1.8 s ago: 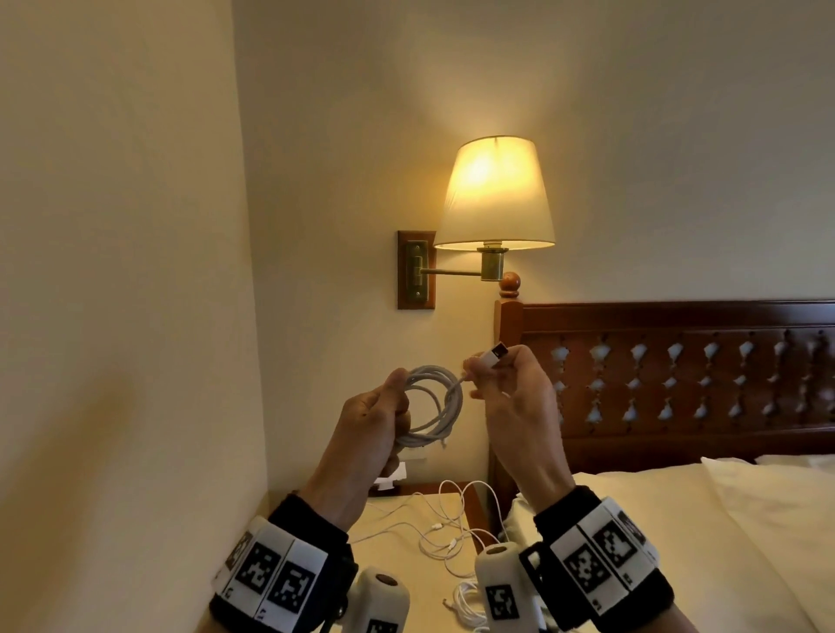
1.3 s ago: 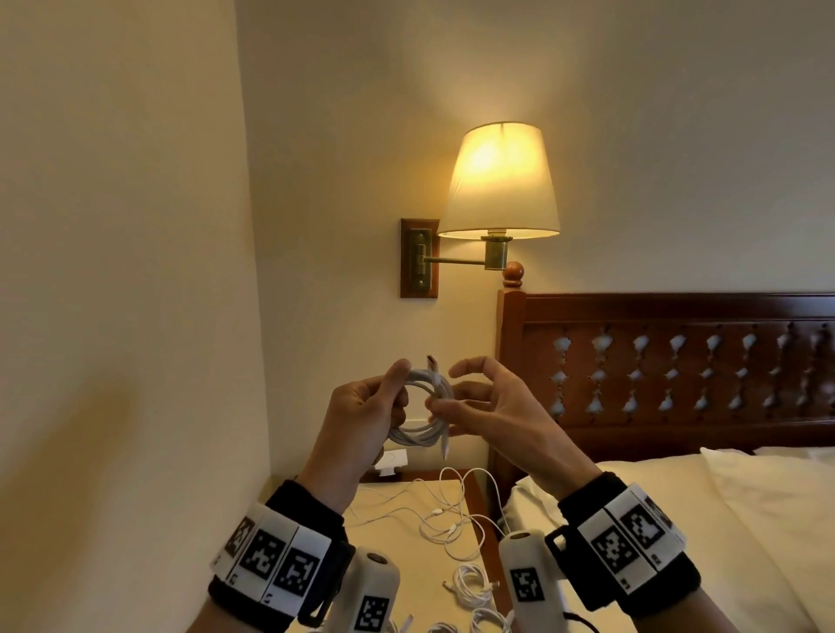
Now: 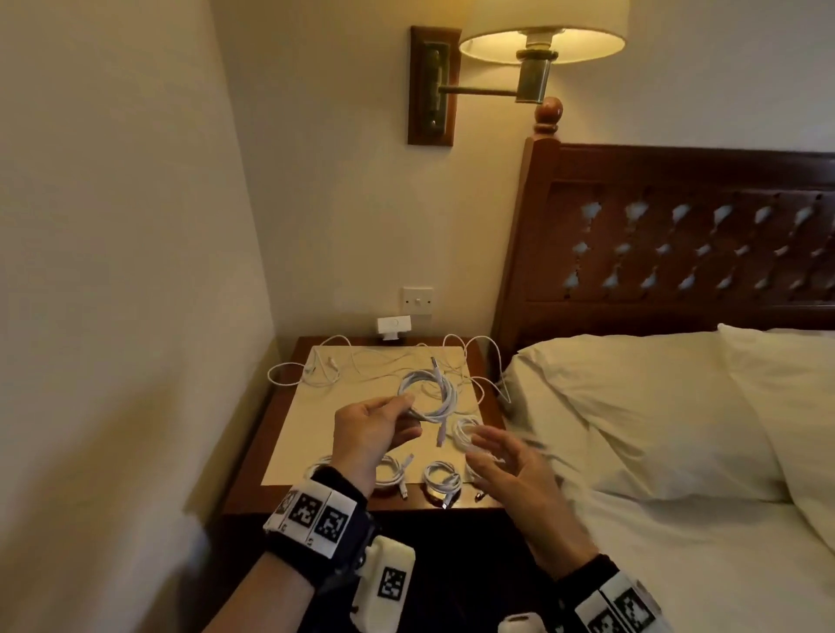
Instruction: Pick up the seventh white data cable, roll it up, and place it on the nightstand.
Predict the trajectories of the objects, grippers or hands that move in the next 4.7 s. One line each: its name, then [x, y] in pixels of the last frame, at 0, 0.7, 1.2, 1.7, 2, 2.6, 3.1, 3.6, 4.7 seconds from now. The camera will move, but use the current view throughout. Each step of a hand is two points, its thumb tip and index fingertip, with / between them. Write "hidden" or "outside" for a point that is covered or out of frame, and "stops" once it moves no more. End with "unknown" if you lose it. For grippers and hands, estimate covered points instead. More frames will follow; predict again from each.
white data cable: [427, 394] hidden hidden [419, 432] stops
white data cable: [391, 362] [391, 362] [391, 362] [391, 362] [391, 362] hidden hidden hidden [424, 158]

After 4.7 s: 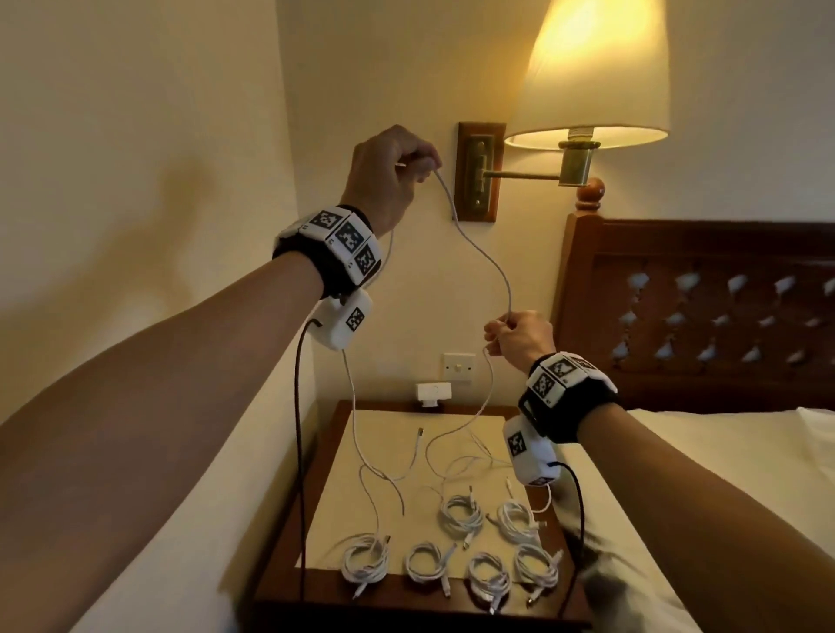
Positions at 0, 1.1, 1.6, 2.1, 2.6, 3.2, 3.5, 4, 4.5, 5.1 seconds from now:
white data cable: [476, 248] [464, 311] [442, 279] [474, 242] [501, 230] [429, 359] [422, 402] [395, 398] [391, 418] [416, 344]
left hand: [426, 163]/[435, 166] [421, 244]/[425, 249] [378, 178]/[389, 188] [343, 125]/[339, 134] [389, 258]/[397, 264] [448, 392]/[473, 357] [452, 430]/[453, 418] [450, 438]/[452, 450] [454, 438]/[451, 460] [434, 265]/[418, 298]
right hand: [496, 326]/[487, 336] [418, 425]/[417, 435] [436, 386]/[437, 383] [499, 362]/[502, 350] [498, 340]/[482, 339] [488, 396]/[483, 386] [498, 400]/[495, 396] [488, 434]/[494, 425] [489, 464]/[497, 450] [465, 365]/[471, 355]

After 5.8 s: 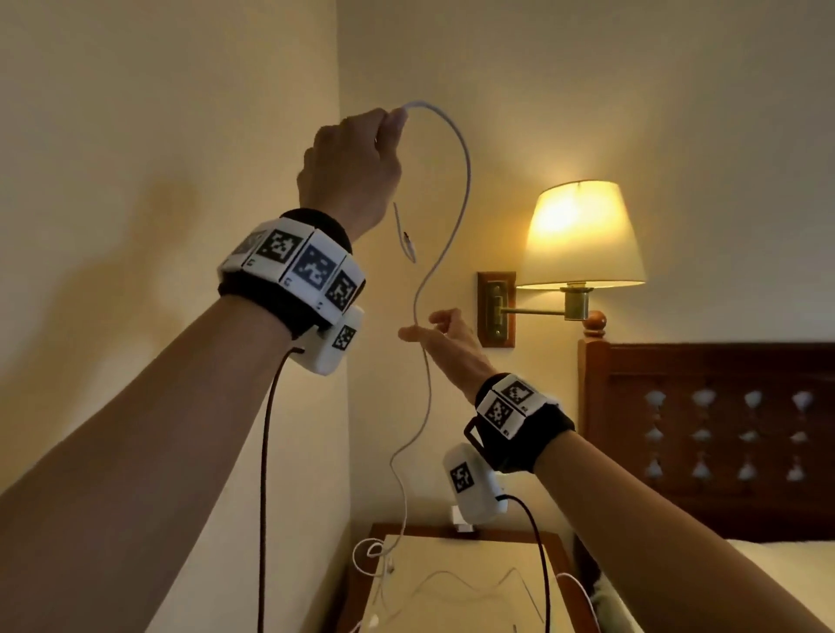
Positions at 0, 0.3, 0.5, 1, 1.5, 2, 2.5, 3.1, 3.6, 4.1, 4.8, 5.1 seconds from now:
white data cable: [437, 261] [445, 231] [449, 241] [474, 305] [509, 362] [470, 374] [497, 410] [520, 449] [474, 396] [509, 392] [549, 442] [540, 446]
left hand: [393, 103]/[385, 152] [297, 106]/[289, 138] [289, 246]/[266, 227] [435, 292]/[426, 333] [469, 400]/[472, 322] [418, 359]/[415, 387] [501, 379]/[506, 395] [503, 403]/[503, 388] [417, 380]/[423, 399] [433, 445]/[444, 464] [528, 381]/[526, 412] [523, 394]/[518, 426]
right hand: [399, 330]/[422, 320] [495, 250]/[471, 277] [505, 216]/[503, 246] [512, 288]/[528, 323] [467, 303]/[492, 339] [518, 357]/[539, 393] [489, 351]/[505, 388] [500, 374]/[498, 397] [533, 388]/[539, 424] [601, 351]/[593, 363] [554, 397]/[529, 427] [563, 398]/[549, 419]

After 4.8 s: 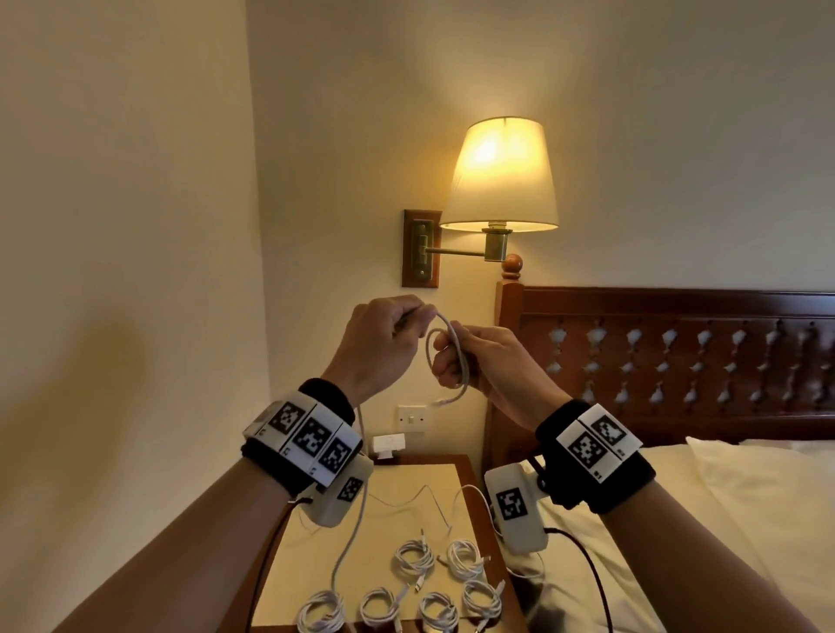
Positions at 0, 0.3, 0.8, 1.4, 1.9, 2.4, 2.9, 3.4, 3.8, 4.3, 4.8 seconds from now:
white data cable: [446, 362] [438, 366] [473, 357] [446, 374] [477, 356] [467, 368] [454, 383] [493, 360] [467, 375] [451, 382] [441, 369]
left hand: [430, 305]/[427, 335] [426, 318]/[421, 350] [451, 437]/[417, 470] [439, 327]/[433, 349] [400, 397]/[394, 428] [473, 374]/[467, 393] [447, 338]/[433, 364] [414, 439]/[408, 469] [484, 391]/[472, 402] [453, 345]/[450, 358] [433, 324]/[440, 358]
right hand: [454, 321]/[429, 349] [462, 322]/[446, 340] [480, 315]/[463, 336] [460, 331]/[439, 352] [500, 320]/[491, 324] [464, 334]/[446, 359] [467, 339]/[444, 364] [515, 318]/[503, 329] [463, 343]/[452, 378] [462, 332]/[446, 361] [454, 324]/[433, 349]

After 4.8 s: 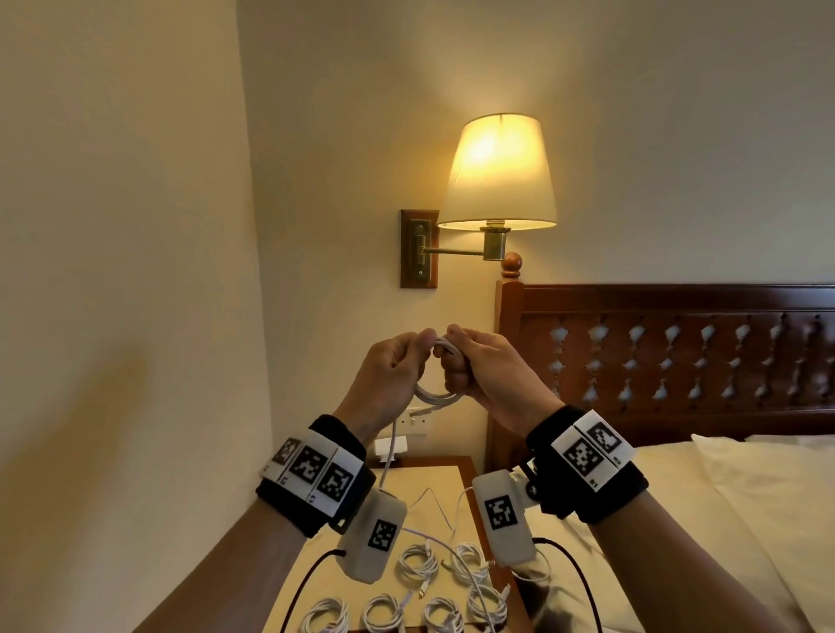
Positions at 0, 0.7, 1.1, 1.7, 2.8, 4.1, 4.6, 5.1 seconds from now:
white data cable: [438, 373] [428, 375] [425, 369] [418, 379] [464, 362] [478, 356] [450, 378] [462, 358]
left hand: [430, 327]/[437, 362] [416, 336]/[424, 366] [406, 327]/[417, 366] [396, 333]/[408, 366] [443, 430]/[436, 456] [442, 464]/[422, 486] [428, 348]/[421, 368] [383, 414]/[388, 439]
right hand: [451, 326]/[431, 352] [449, 362]/[449, 364] [433, 368]/[441, 358] [436, 415]/[420, 388] [472, 325]/[452, 344] [492, 321]/[473, 340] [468, 338]/[446, 368] [491, 321]/[476, 338]

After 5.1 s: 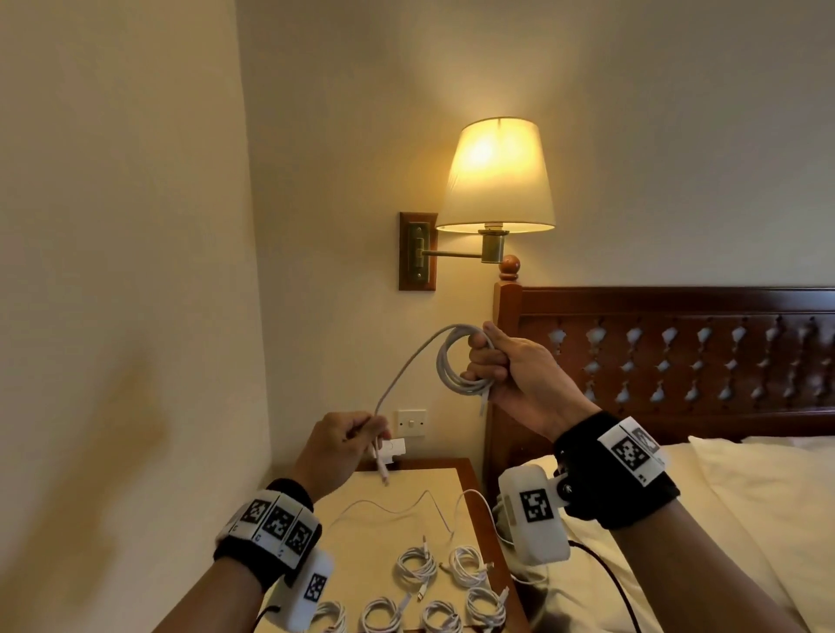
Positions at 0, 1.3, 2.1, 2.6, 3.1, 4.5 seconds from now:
white data cable: [462, 360] [447, 329] [427, 355] [416, 346] [410, 351] [436, 373]
left hand: [383, 416]/[387, 441] [407, 455]/[411, 488] [421, 310]/[424, 347] [391, 309]/[397, 342] [379, 319]/[387, 347] [401, 345]/[407, 369]
right hand: [490, 324]/[476, 341] [475, 288]/[459, 309] [436, 306]/[428, 337] [447, 362]/[423, 328] [436, 397]/[423, 399] [458, 350]/[444, 362]

